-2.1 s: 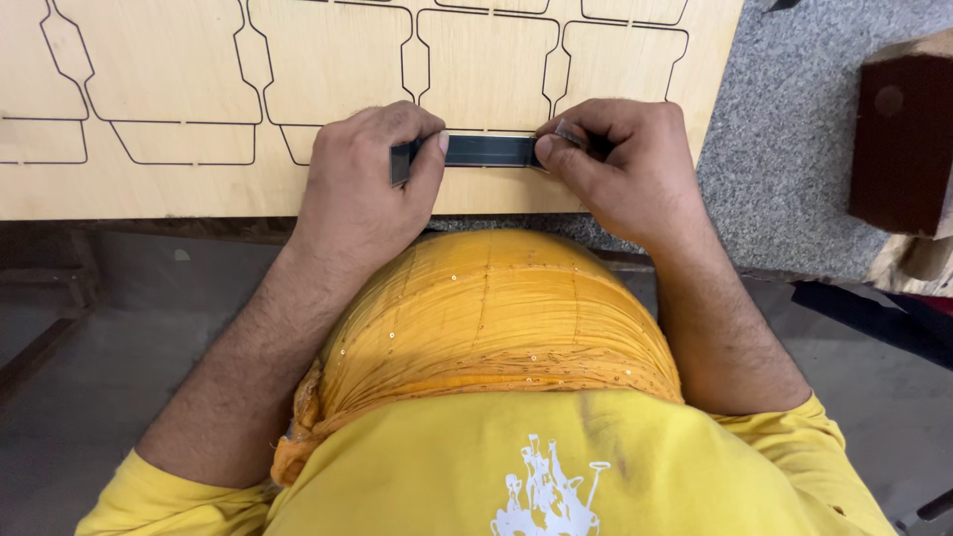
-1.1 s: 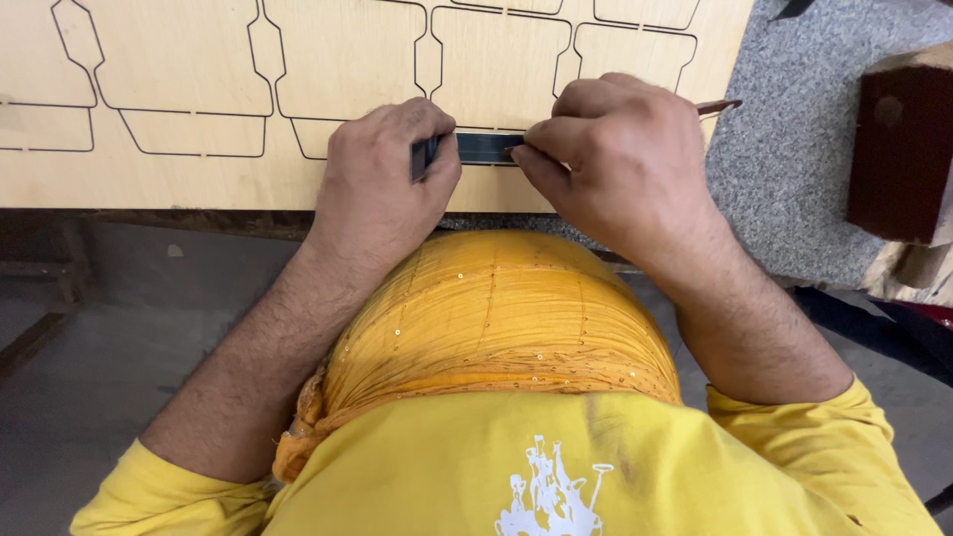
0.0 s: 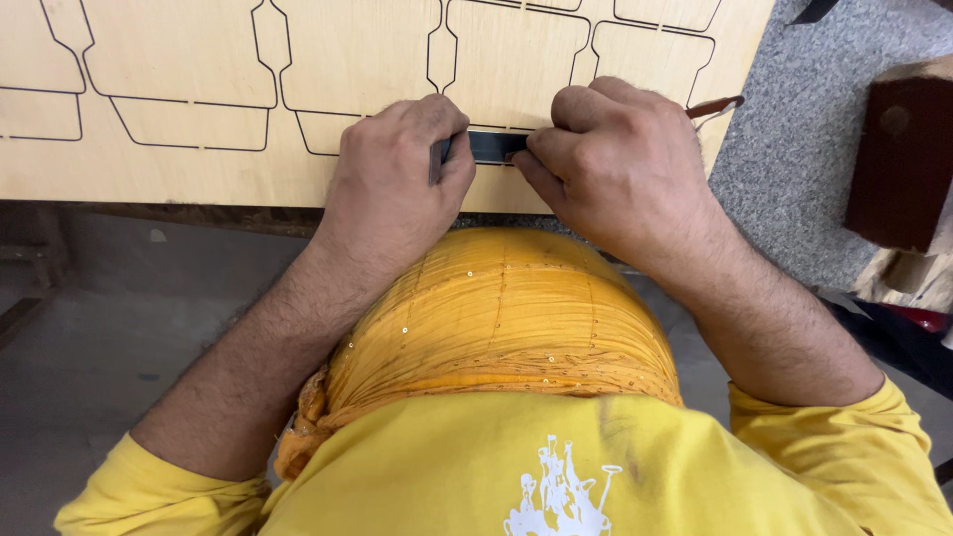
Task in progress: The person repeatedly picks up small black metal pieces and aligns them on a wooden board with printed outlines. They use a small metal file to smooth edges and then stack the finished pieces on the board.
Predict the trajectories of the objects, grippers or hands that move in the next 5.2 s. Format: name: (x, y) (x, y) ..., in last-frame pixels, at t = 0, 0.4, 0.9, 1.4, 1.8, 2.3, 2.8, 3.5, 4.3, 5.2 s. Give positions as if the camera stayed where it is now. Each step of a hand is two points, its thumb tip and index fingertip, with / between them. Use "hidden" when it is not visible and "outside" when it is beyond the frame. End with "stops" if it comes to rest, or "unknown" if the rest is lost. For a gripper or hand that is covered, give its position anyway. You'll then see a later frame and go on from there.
small reddish metal file: (625, 128) (634, 129) (691, 102) (704, 124) (700, 137) (620, 102) (617, 153) (620, 151) (616, 152) (622, 116)
bent black metal strip: (494, 147) (499, 145) (477, 164) (7, 15) outside stops
bent black metal strip: hidden hidden hidden hidden outside (493, 132) (505, 148) (499, 149) (500, 149) (493, 153)
left hand: (463, 138)/(458, 134) (464, 138)/(457, 138) (442, 131)/(434, 114) outside outside (415, 37)/outside (451, 149)/(438, 99) (443, 153)/(443, 140) stops
right hand: (524, 164)/(553, 157) (527, 152)/(560, 159) (620, 83)/(645, 71) (642, 112)/(664, 98) (639, 124)/(660, 112) (548, 101)/(574, 96) (558, 154)/(565, 123) (562, 143)/(563, 122) (558, 145)/(560, 124) (585, 110)/(584, 83)

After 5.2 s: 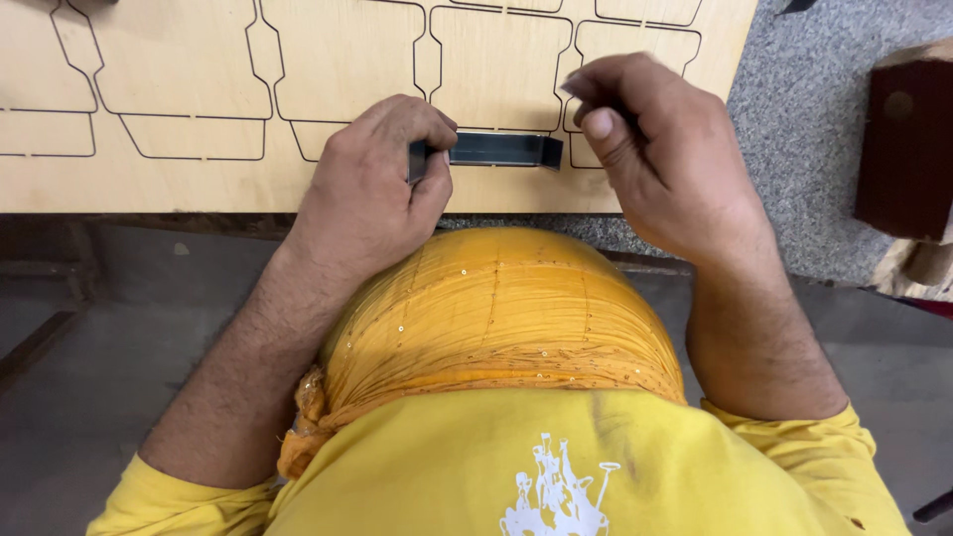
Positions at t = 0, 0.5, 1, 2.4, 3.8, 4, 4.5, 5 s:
small reddish metal file: (618, 112) (618, 129) (613, 129) (682, 127) (664, 142) (674, 136) (607, 127) (600, 139)
bent black metal strip: (491, 149) (482, 146) (481, 145) (337, 145) (17, 112) stops
bent black metal strip: hidden hidden hidden hidden outside (478, 78) (491, 152) (495, 158)
left hand: (437, 155)/(440, 143) (443, 154)/(441, 138) (442, 153)/(439, 138) (274, 105)/(258, 62) outside (371, 108)/(409, 68) (432, 166)/(432, 144) (438, 162)/(436, 132)
right hand: (582, 107)/(580, 80) (517, 163)/(534, 154) (515, 159)/(529, 147) (623, 113)/(634, 106) (606, 133)/(618, 119) (606, 128)/(620, 114) (551, 135)/(557, 126) (546, 149)/(553, 140)

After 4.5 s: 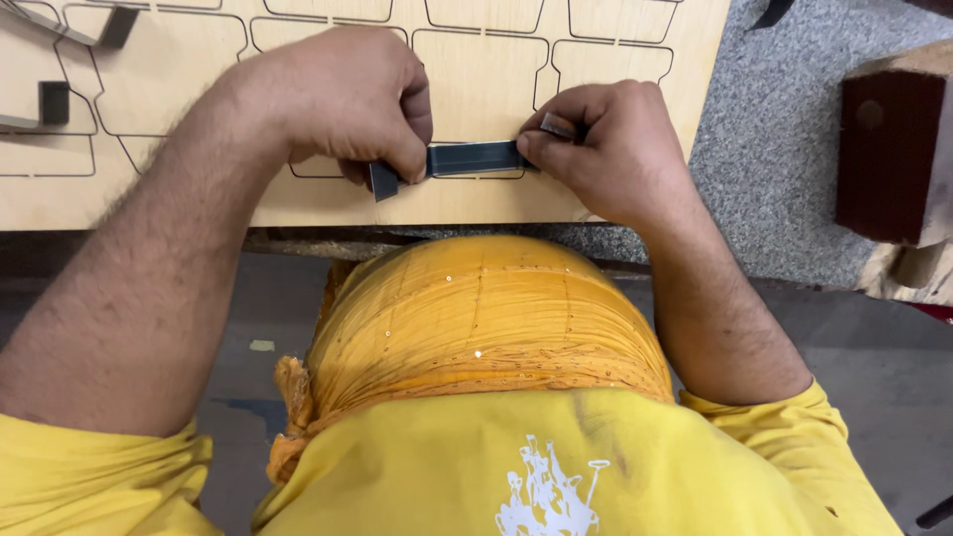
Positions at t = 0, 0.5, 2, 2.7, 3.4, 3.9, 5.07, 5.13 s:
small reddish metal file: (581, 132) (575, 144) (600, 147) (595, 142) (590, 144) (605, 140) (664, 132) (664, 130)
bent black metal strip: (471, 158) (475, 164) (477, 166) (467, 165) (465, 166) (467, 174) (164, 58) (164, 58)
left hand: (413, 172)/(414, 151) (419, 168)/(417, 140) (429, 166)/(425, 140) (439, 159)/(429, 138) (440, 163)/(428, 141) (436, 168)/(433, 141) unknown
right hand: (527, 141)/(534, 133) (523, 154)/(530, 146) (539, 144)/(537, 130) (503, 174)/(514, 167) (500, 172)/(514, 168) (508, 143)/(530, 146) (608, 117)/(622, 108) (608, 117)/(622, 110)

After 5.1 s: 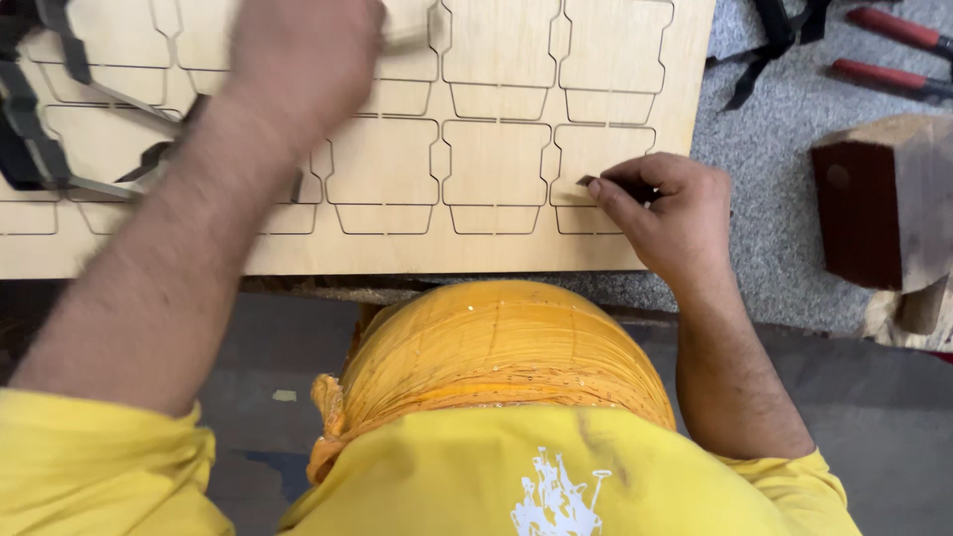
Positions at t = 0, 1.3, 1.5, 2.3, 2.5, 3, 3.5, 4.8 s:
small reddish metal file: (643, 192) (572, 209) (572, 201) (570, 201) (570, 201) (571, 195) (590, 201) (576, 200)
bent black metal strip: (402, 37) (483, 200) (479, 207) (472, 216) (472, 215) (474, 215) (464, 216) (451, 214)
left hand: (353, 50)/(359, 44) (428, 191)/(404, 205) (437, 209)/(427, 184) (438, 204)/(441, 192) (441, 203)/(443, 195) (438, 205)/(443, 196) (441, 209)/(443, 198) (444, 211)/(444, 201)
right hand: (595, 181)/(607, 175) (527, 212)/(536, 196) (530, 211)/(534, 198) (521, 215)/(526, 197) (522, 215)/(527, 198) (519, 218)/(530, 194) (514, 210)/(527, 204) (499, 226)/(516, 220)

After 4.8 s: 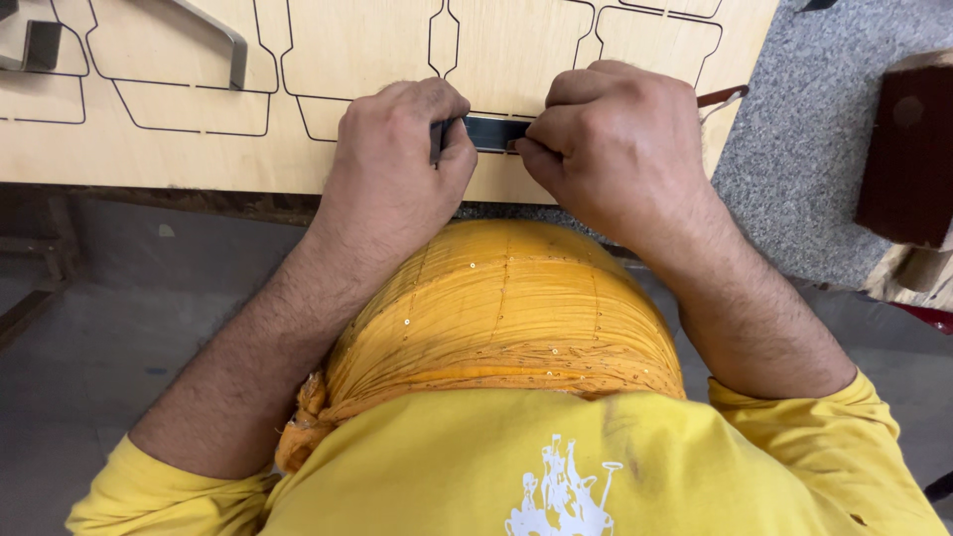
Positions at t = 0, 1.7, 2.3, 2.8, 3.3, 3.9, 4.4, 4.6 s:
small reddish metal file: (628, 119) (713, 119) (709, 101) (668, 132) (688, 87) (629, 141) (616, 141) (613, 138)
bent black metal strip: (493, 134) outside outside outside outside hidden hidden hidden
bent black metal strip: hidden hidden (530, 115) (553, 135) (538, 161) (513, 128) (502, 134) (501, 133)
bent black metal strip: hidden hidden (545, 109) (573, 138) (601, 83) (656, 12) stops
left hand: (458, 126)/(459, 113) outside (488, 98)/(483, 74) (535, 30)/outside (490, 54)/outside (448, 147)/(415, 84) (440, 119)/(445, 108) (441, 119)/(445, 108)
right hand: (526, 148)/(548, 141) (650, 101)/(666, 85) (662, 73)/(670, 61) (614, 129)/(633, 118) (682, 69)/(679, 51) (569, 135)/(586, 153) (560, 141)/(577, 160) (559, 140)/(576, 157)

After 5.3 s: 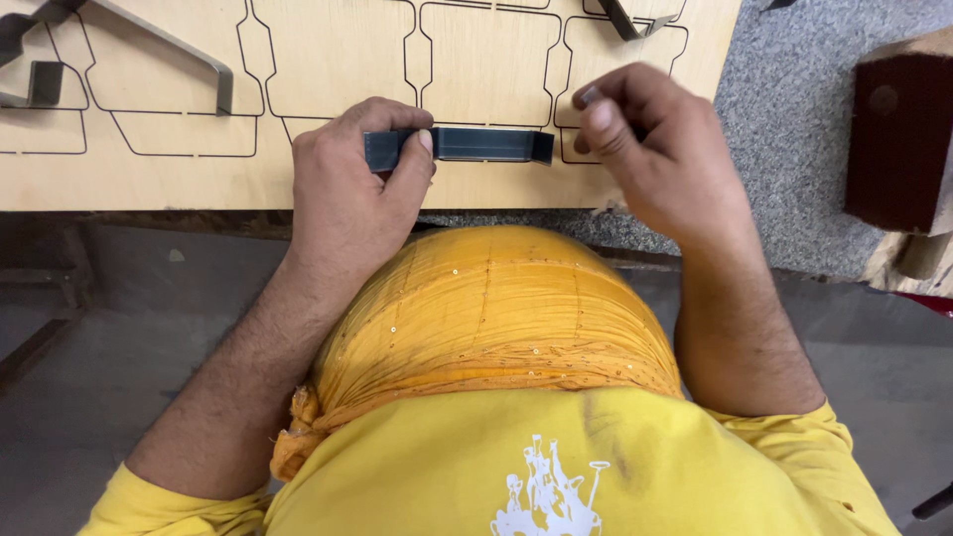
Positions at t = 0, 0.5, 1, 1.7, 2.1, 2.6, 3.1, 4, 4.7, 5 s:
small reddish metal file: (622, 116) (623, 135) (609, 131) (608, 131) (607, 131) (609, 135) (624, 109) (669, 136) (618, 163) (613, 159)
bent black metal strip: (482, 144) (484, 145) (473, 146) (473, 150) (473, 151) (475, 151) (481, 152) (216, 39) stops
bent black metal strip: (618, 18) (618, 18) (618, 18) (618, 18) (618, 18) (618, 18) (618, 18) (544, 85) (501, 156) (496, 159)
left hand: (421, 131)/(425, 123) (424, 132)/(427, 125) (428, 135)/(430, 127) (428, 139)/(430, 129) (430, 139)/(431, 130) (430, 140)/(433, 130) (432, 142)/(434, 134) (418, 125)/(374, 53) (454, 175)/(452, 136) (447, 175)/(448, 146)
right hand: (579, 111)/(581, 104) (569, 129)/(566, 118) (512, 160)/(519, 145) (514, 162)/(521, 149) (513, 163)/(523, 151) (510, 163)/(535, 162) (536, 116)/(551, 119) (585, 125)/(582, 105) (558, 145)/(564, 122) (557, 147)/(557, 135)

